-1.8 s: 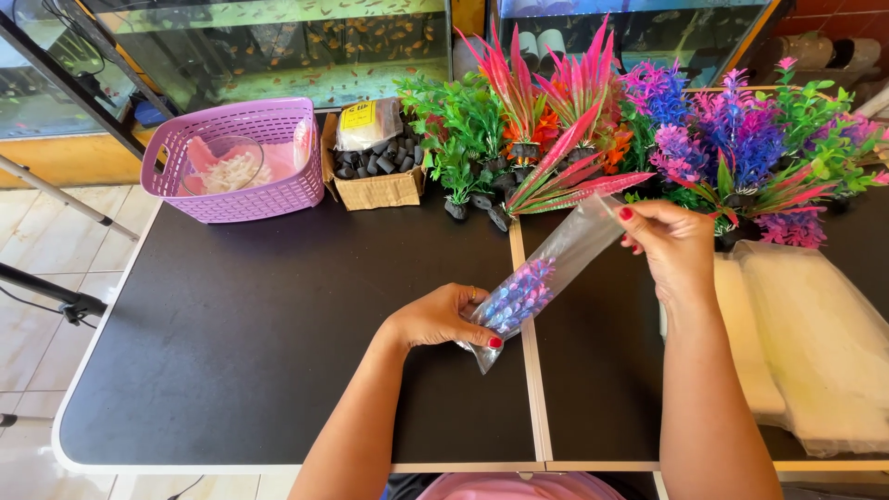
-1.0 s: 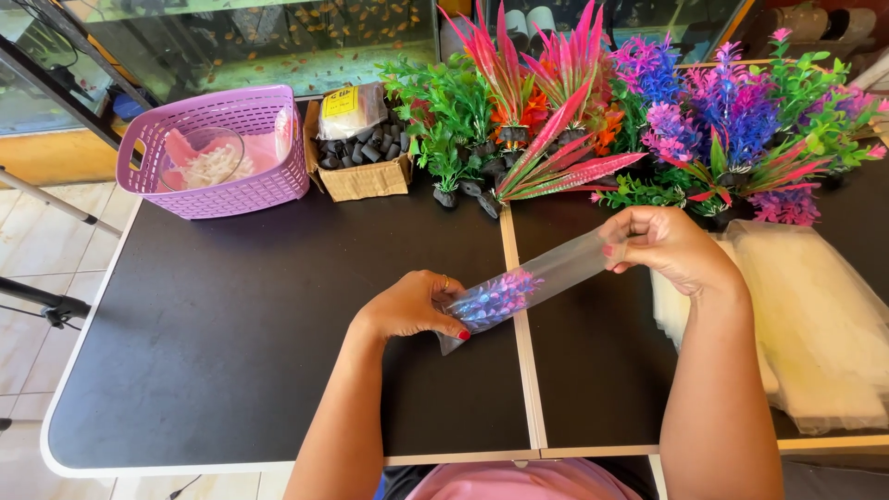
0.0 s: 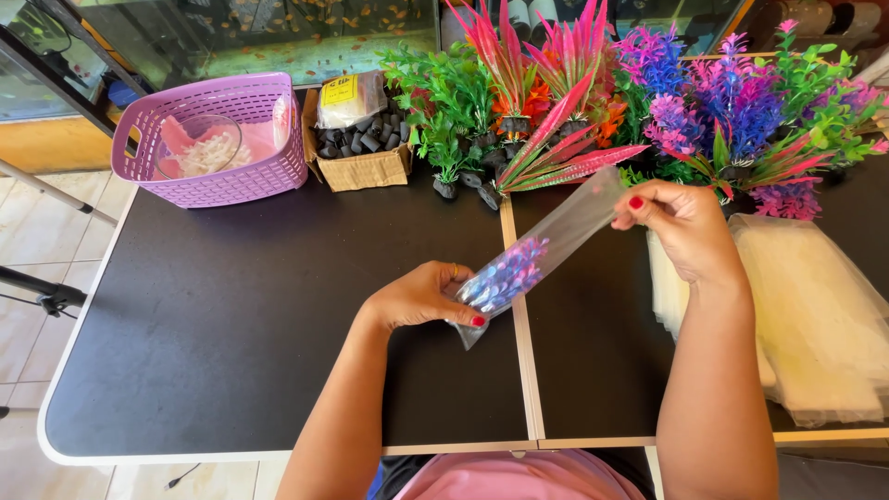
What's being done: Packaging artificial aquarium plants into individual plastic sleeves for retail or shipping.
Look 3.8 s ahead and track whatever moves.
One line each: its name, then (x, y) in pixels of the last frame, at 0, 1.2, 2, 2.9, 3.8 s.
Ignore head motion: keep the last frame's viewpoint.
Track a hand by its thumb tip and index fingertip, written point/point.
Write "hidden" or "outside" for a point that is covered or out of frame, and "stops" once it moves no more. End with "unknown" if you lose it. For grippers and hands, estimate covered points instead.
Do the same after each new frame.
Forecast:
clear sleeve containing blue and pink plant: (528, 264) (564, 269) (562, 262) (567, 268) (233, 275)
left hand: (483, 322)/(487, 300) (535, 346)/(532, 321) (536, 340)/(529, 313) (534, 333)/(524, 321) (225, 319)/(212, 320)
right hand: (629, 200)/(621, 200) (650, 164)/(613, 179) (577, 198)/(562, 194) (627, 168)/(628, 173) (571, 213)/(565, 207)

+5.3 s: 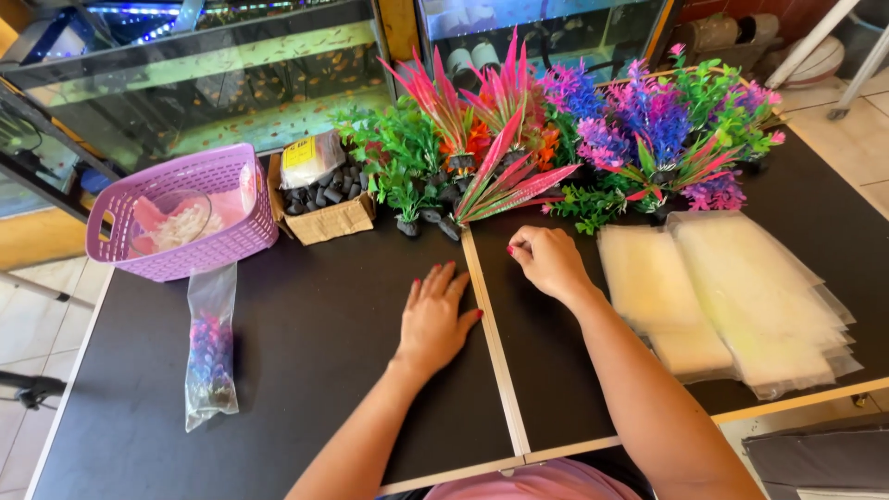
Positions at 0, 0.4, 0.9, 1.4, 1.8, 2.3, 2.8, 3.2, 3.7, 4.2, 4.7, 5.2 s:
clear plastic sleeve: hidden hidden hidden hidden (669, 281) (717, 294) (612, 300) (509, 305) (484, 354) (470, 365) (479, 362) (496, 284)
left hand: (477, 312)/(463, 274) (478, 310)/(469, 279) (477, 311)/(469, 279) (475, 312)/(468, 279) (475, 314)/(468, 280) (476, 315)/(468, 280) (476, 318)/(470, 286) (462, 296)/(473, 287) (464, 290)/(456, 295) (470, 298)/(465, 309) (483, 309)/(477, 311) (463, 322)/(465, 313)
right hand: (517, 250)/(511, 248) (570, 220)/(574, 219) (627, 247)/(634, 242) (615, 305)/(666, 255) (676, 334)/(674, 308) (753, 311)/(754, 314) unknown

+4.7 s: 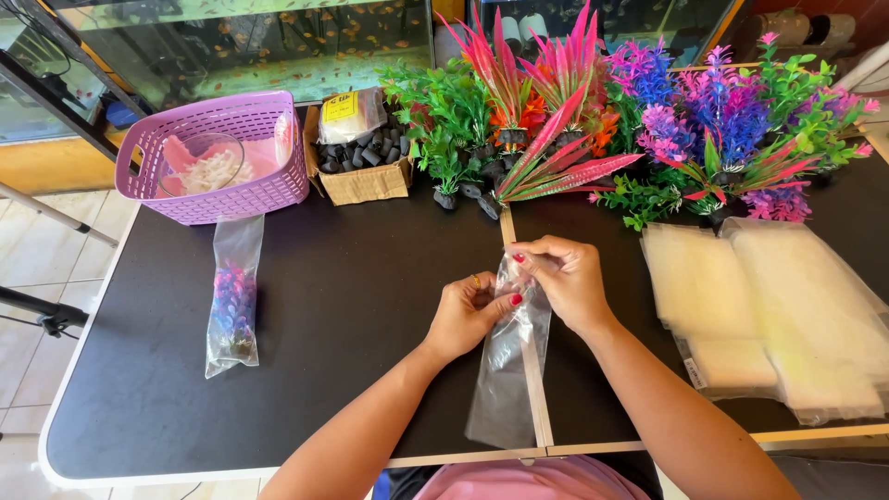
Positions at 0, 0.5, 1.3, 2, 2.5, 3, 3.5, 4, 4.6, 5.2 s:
clear plastic sleeve: (510, 353) (537, 274) (510, 304) (526, 343) (505, 358) (499, 345) (508, 323) (516, 315) (499, 293) (499, 273)
left hand: (520, 298)/(512, 299) (496, 309)/(498, 300) (440, 249)/(440, 258) (490, 275)/(477, 256) (495, 285)/(487, 252) (501, 283)/(498, 288) (510, 293)/(502, 286) (504, 284)/(502, 283) (496, 283)/(492, 285) (500, 286)/(491, 291)
right hand: (515, 254)/(513, 248) (609, 197)/(599, 188) (568, 233)/(579, 191) (500, 268)/(500, 281) (499, 272)/(500, 274) (513, 250)/(505, 266) (526, 241)/(519, 238) (500, 269)/(504, 271) (493, 271)/(493, 267) (504, 262)/(510, 244)

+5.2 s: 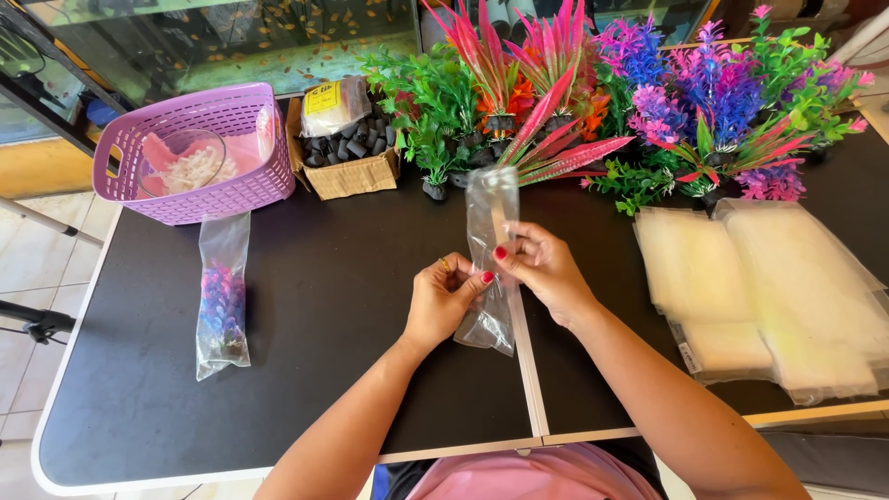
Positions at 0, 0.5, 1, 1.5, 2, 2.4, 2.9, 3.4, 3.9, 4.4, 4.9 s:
clear plastic sleeve: (490, 261) (514, 241) (517, 239) (533, 236) (530, 239) (498, 274) (500, 291) (521, 302) (479, 332) (489, 343) (485, 350)
left hand: (491, 275)/(483, 279) (496, 284)/(492, 285) (496, 288)/(495, 291) (507, 296)/(498, 285) (497, 294)/(497, 296) (494, 276)/(491, 272) (505, 288)/(496, 292) (492, 272)/(493, 272) (491, 269)/(483, 279) (492, 265)/(491, 262) (496, 265)/(492, 270)
right hand: (495, 250)/(501, 231) (506, 243)/(515, 245) (511, 234)/(508, 234) (529, 223)/(525, 219) (547, 212)/(541, 213) (509, 234)/(500, 233) (521, 229)/(518, 235) (513, 232)/(517, 241) (500, 241)/(506, 259) (499, 248)/(502, 252) (490, 250)/(487, 255)

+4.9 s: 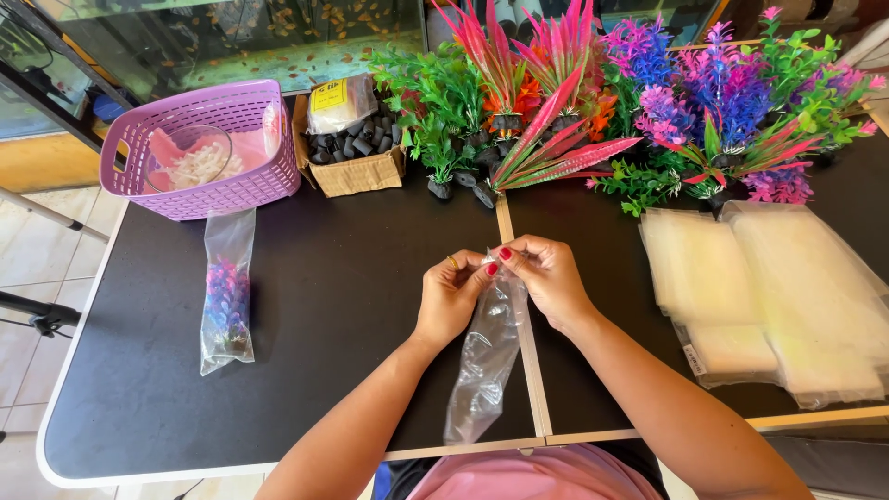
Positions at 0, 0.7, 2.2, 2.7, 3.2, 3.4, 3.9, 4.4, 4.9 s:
clear plastic sleeve: (488, 347) (478, 321) (462, 256) (472, 263) (480, 287) (478, 291) (484, 293) (476, 306) (479, 315)
green plastic plant with pink tip: (640, 186) (640, 186) (640, 186) (640, 186) (619, 188) (634, 172) (724, 87) (519, 173) (546, 177)
left hand: (500, 263)/(495, 268) (508, 280)/(488, 275) (443, 234)/(446, 237) (453, 236)/(452, 241) (469, 248)/(475, 252) (466, 247)/(473, 256) (469, 253)/(478, 246) (475, 249)/(477, 258) (487, 256)/(485, 259)
right hand: (494, 248)/(491, 252) (500, 247)/(498, 248) (481, 299)/(487, 303) (618, 186)/(604, 175) (657, 179)/(642, 171) (666, 182)/(657, 169) (708, 113)/(714, 94) (556, 153)/(535, 160) (532, 205)/(550, 175)

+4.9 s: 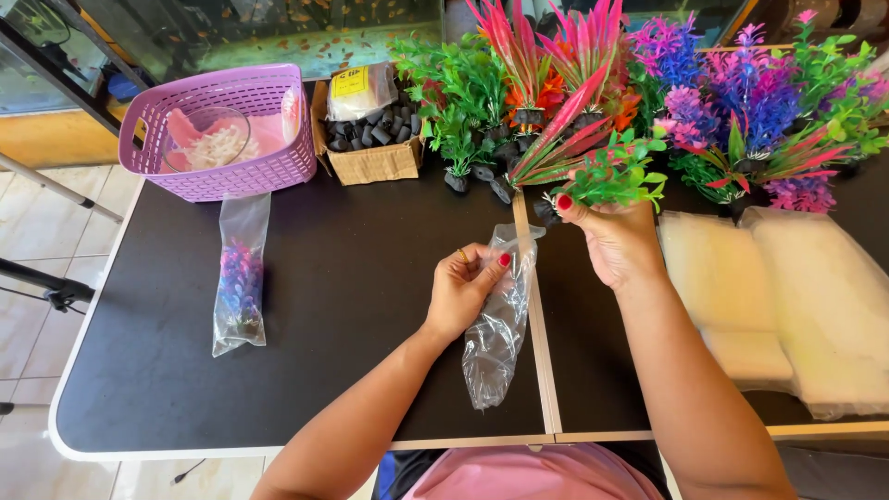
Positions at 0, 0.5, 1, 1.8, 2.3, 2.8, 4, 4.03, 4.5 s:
clear plastic sleeve: (500, 315) (497, 319) (498, 321) (490, 338) (488, 333) (500, 336) (522, 334) (525, 334) (508, 345)
green plastic plant with pink tip: (608, 178) (579, 209) (572, 205) (534, 207) (514, 200) (500, 205) (498, 212) (498, 211) (501, 222)
left hand: (511, 255)/(509, 258) (513, 257)/(510, 258) (518, 263)/(515, 259) (518, 264)/(513, 248) (502, 250)/(496, 227) (491, 248)/(488, 243) (490, 248)/(488, 243) (490, 248)/(487, 243) (481, 246)/(480, 248)
right hand: (560, 205)/(580, 175) (523, 230)/(539, 196) (527, 241)/(538, 197) (498, 251)/(519, 210) (502, 240)/(508, 197) (500, 260)/(506, 217) (515, 235)/(514, 231) (515, 234)/(514, 231) (511, 236)/(517, 239)

